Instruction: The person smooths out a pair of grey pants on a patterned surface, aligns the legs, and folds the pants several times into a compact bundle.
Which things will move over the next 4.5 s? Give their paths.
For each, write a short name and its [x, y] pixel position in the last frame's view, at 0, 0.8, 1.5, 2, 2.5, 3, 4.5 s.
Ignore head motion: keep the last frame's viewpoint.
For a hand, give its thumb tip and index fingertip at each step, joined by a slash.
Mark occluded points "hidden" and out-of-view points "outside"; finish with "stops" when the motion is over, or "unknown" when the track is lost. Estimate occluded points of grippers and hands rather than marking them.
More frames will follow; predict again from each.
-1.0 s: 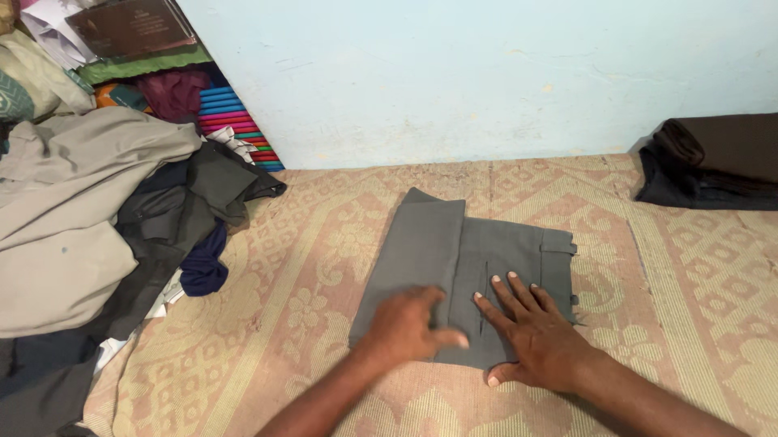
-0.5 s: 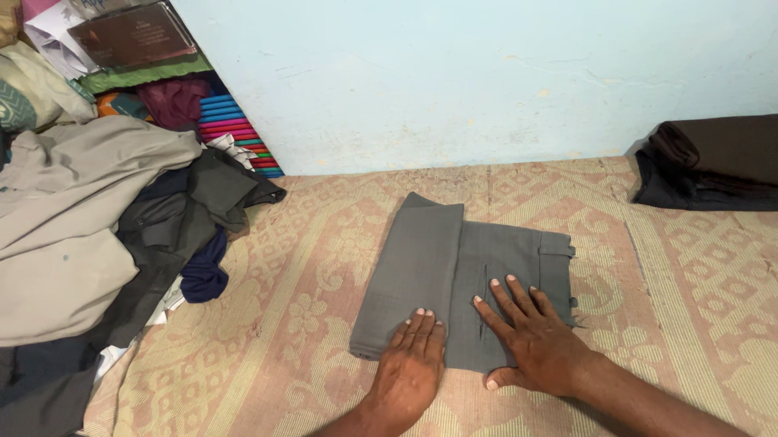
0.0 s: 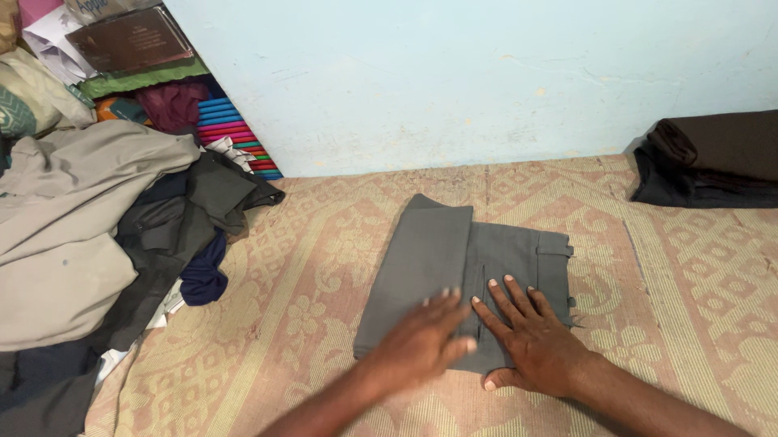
grey pants: [462, 286] [461, 290] [469, 293] [473, 295] [477, 293] [467, 284] [419, 281]
left hand: [469, 343]/[462, 302] [396, 233]/[386, 239] [471, 286]/[468, 250] [470, 285]/[468, 250] [463, 275]/[465, 238] [460, 278]/[462, 239] [426, 360]/[417, 343]
right hand: [484, 388]/[479, 304] [440, 418]/[436, 331] [433, 416]/[426, 341] [534, 290]/[571, 290] [547, 275]/[544, 293] [512, 256]/[516, 253] [366, 299]/[381, 265]

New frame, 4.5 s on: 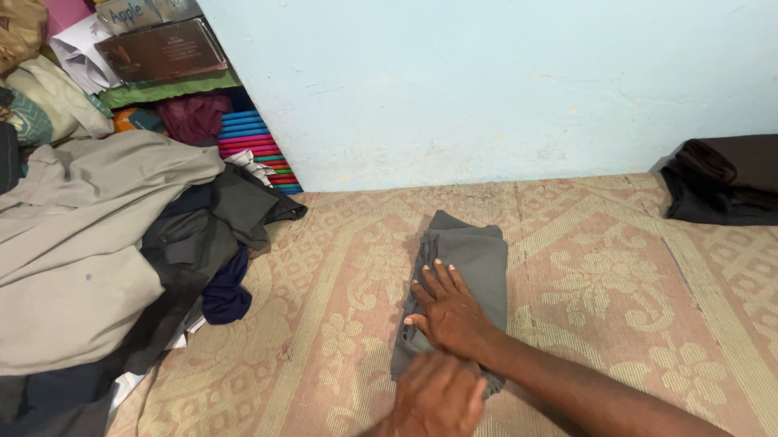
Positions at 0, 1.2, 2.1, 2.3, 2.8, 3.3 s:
grey pants: [457, 301] [456, 303] [515, 240] [524, 271] [522, 275] outside
left hand: [480, 389]/[469, 370] [433, 322]/[402, 291] [486, 282]/[477, 275] [496, 321]/[500, 302] [515, 340]/[531, 288] [528, 344]/[541, 299]
right hand: [407, 321]/[419, 284] [410, 277]/[414, 260] [525, 261]/[554, 241] [555, 334]/[567, 322] [545, 268]/[521, 272] outside

